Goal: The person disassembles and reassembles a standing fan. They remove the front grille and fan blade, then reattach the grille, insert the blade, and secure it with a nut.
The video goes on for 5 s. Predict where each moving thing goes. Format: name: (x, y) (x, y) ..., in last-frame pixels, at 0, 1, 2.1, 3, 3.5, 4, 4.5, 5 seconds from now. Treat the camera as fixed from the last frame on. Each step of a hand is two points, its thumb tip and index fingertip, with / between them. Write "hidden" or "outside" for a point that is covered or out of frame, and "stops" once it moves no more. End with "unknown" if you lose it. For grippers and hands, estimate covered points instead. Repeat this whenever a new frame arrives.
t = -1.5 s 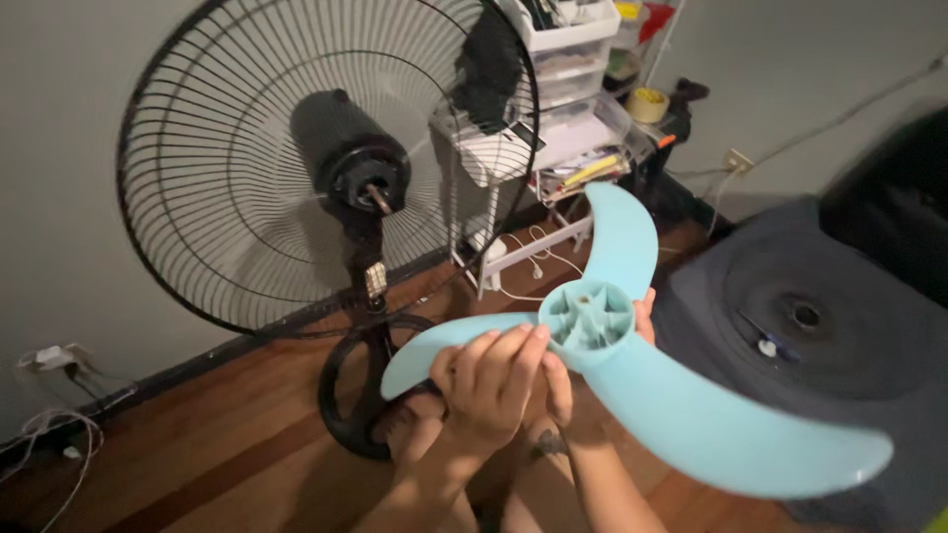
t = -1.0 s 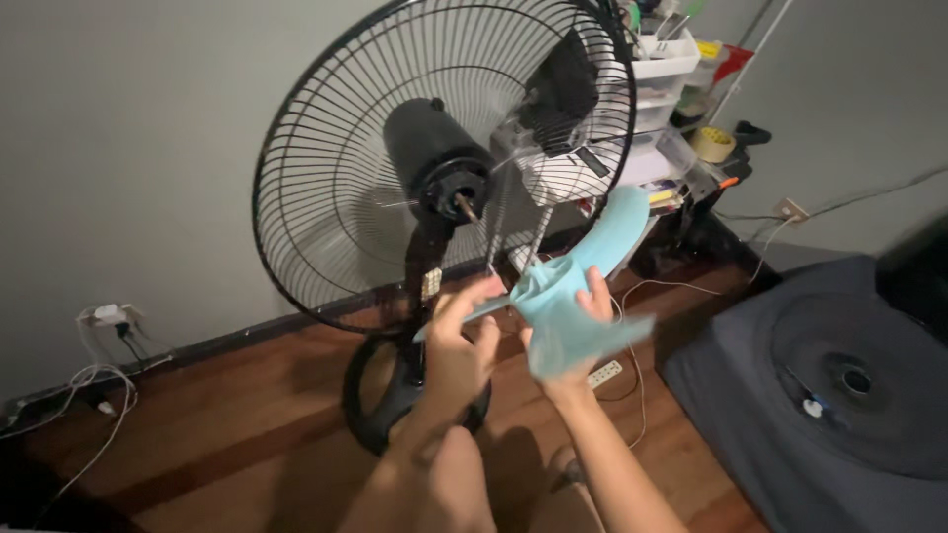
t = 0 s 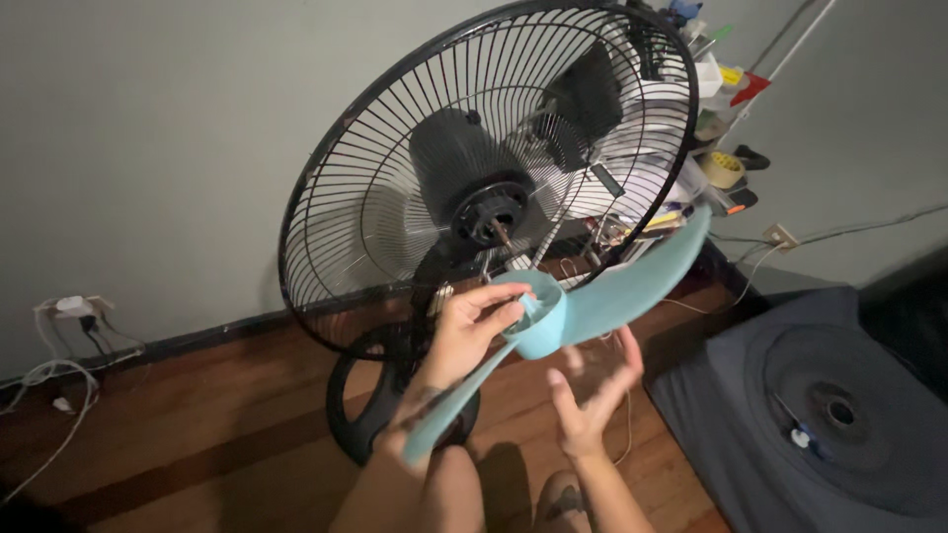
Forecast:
light blue fan blade: (533, 314) (553, 309) (560, 296) (566, 299) (565, 308) (565, 308) (568, 306) (560, 309)
black standing fan with rear grille: (490, 213) (490, 213) (490, 213) (498, 227) (470, 247) stops
left hand: (520, 308)/(529, 289) (524, 291)/(530, 279) (510, 282)/(513, 265) (347, 254)/(333, 210) (347, 288)/(334, 198) (358, 293)/(352, 205) (364, 289)/(356, 204) (364, 289)/(350, 208)
right hand: (551, 371)/(627, 331) (543, 340)/(604, 310) (547, 335)/(612, 295) (555, 334)/(622, 292) (564, 336)/(623, 295) (560, 335)/(626, 295) (564, 334)/(626, 295) (556, 340)/(618, 300)

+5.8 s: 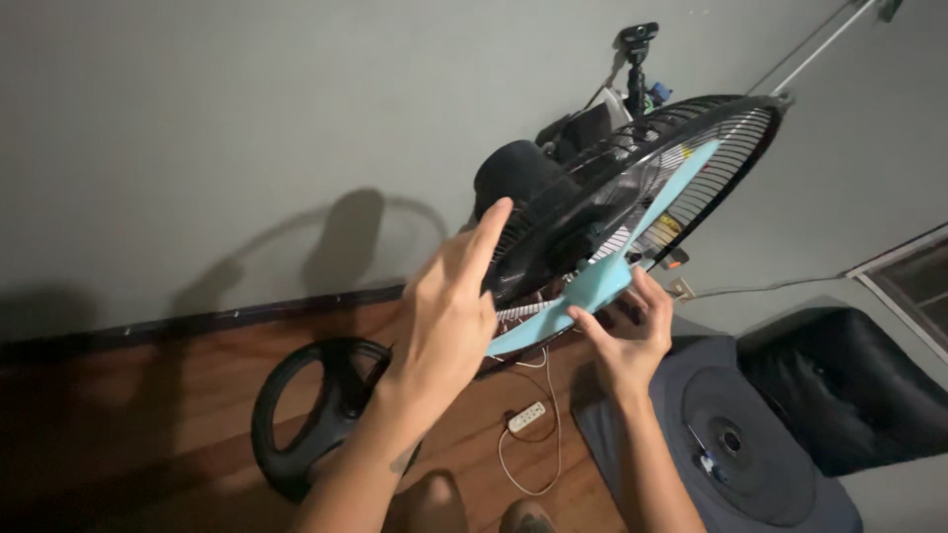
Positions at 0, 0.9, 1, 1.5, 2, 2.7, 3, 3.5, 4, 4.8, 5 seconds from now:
light blue fan blade: (597, 284) (602, 285) (600, 286) (605, 279) (600, 289) (609, 295) (608, 305) (554, 279) (526, 274) (512, 290) (512, 290)
black standing fan with rear grille: (566, 237) (552, 244) (551, 241) (554, 241) (564, 240) (571, 255) (590, 262) (497, 230) (485, 226) (529, 240) (529, 240)
left hand: (478, 287)/(499, 206) (519, 362)/(525, 220) (521, 363)/(524, 219) (524, 363)/(522, 224) (516, 372)/(542, 237) (432, 328)/(454, 226) (531, 354)/(531, 310) (571, 314)/(600, 277) (564, 312)/(590, 273) (684, 449)/(693, 442) (702, 482)/(713, 474)
right hand: (573, 312)/(636, 274) (600, 320)/(641, 282) (601, 320)/(640, 283) (603, 314)/(633, 286) (590, 323)/(628, 290) (545, 317)/(608, 280) (608, 314)/(636, 322) (482, 336)/(487, 313) (469, 347)/(467, 313) (575, 430)/(589, 410) (647, 493)/(656, 482)

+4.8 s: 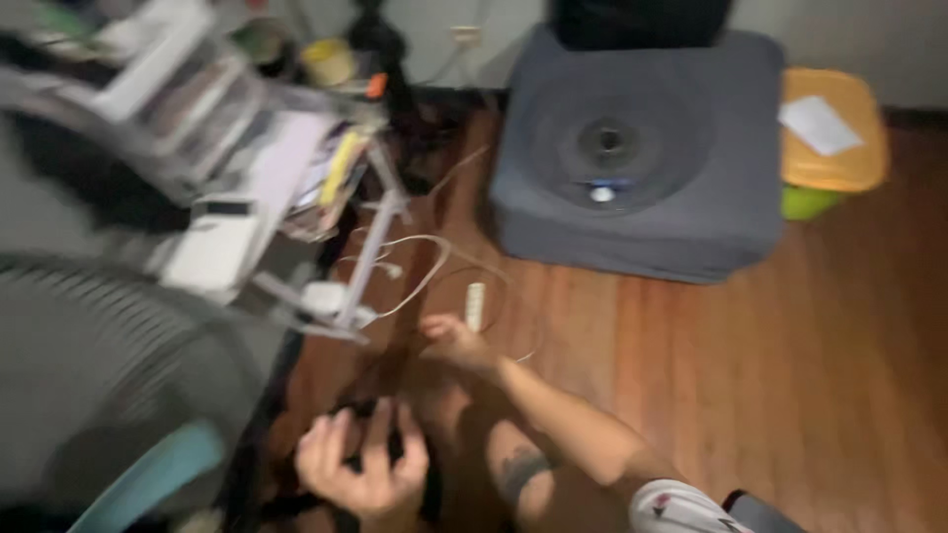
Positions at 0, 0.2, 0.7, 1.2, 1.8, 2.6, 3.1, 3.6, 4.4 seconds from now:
light blue fan blade: (133, 496) (133, 496) (133, 496) (133, 496) (133, 496) (127, 445) stops
small pale blue blade nut: (601, 194) (601, 194) (599, 203) (551, 206) (226, 421) outside outside outside (84, 509)
left hand: (395, 404)/(381, 406) (485, 346)/(478, 337) (510, 330)/(506, 319) (511, 302)/(508, 291) outside outside outside outside outside
right hand: (425, 355)/(420, 321) (552, 280)/(549, 263) (603, 208)/(602, 199) (563, 213)/(559, 201) (264, 428)/(248, 404) outside/(70, 510) outside/(55, 527) outside/(51, 530) (93, 507)/(112, 490)

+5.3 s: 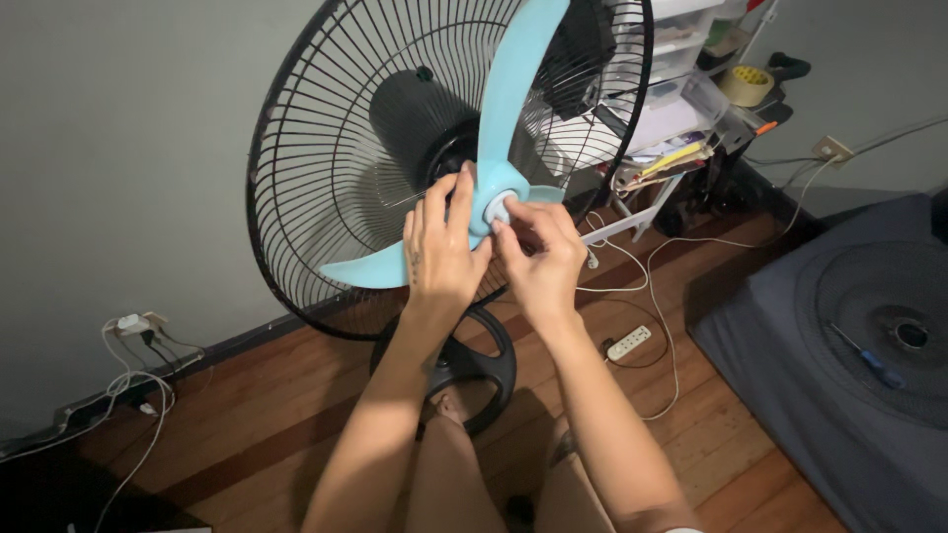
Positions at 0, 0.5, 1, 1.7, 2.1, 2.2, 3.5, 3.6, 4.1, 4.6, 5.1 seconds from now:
left hand: (491, 238)/(466, 167) (498, 232)/(466, 166) (497, 215)/(458, 169) (486, 216)/(463, 170) (489, 213)/(463, 167) (489, 215)/(465, 168) (483, 226)/(468, 173) (484, 224)/(468, 171) (474, 230)/(465, 180) (476, 189)/(477, 185) (474, 187)/(474, 177)
right hand: (498, 222)/(509, 201) (501, 221)/(511, 203) (499, 223)/(530, 196) (505, 220)/(515, 215) (509, 228)/(520, 204) (520, 213)/(517, 215) (510, 206)/(512, 218) (501, 215)/(514, 215) (509, 202)/(499, 222) (503, 235)/(507, 211) (509, 194)/(500, 207)

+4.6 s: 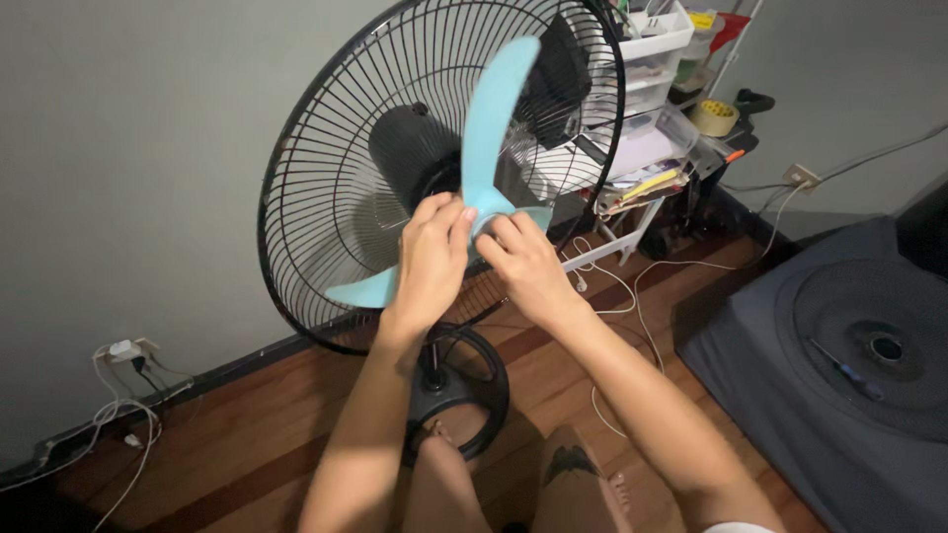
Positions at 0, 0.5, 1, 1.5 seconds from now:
right hand: (492, 253)/(495, 230) (497, 217)/(489, 229) (502, 224)/(501, 231) (485, 229)/(502, 223)

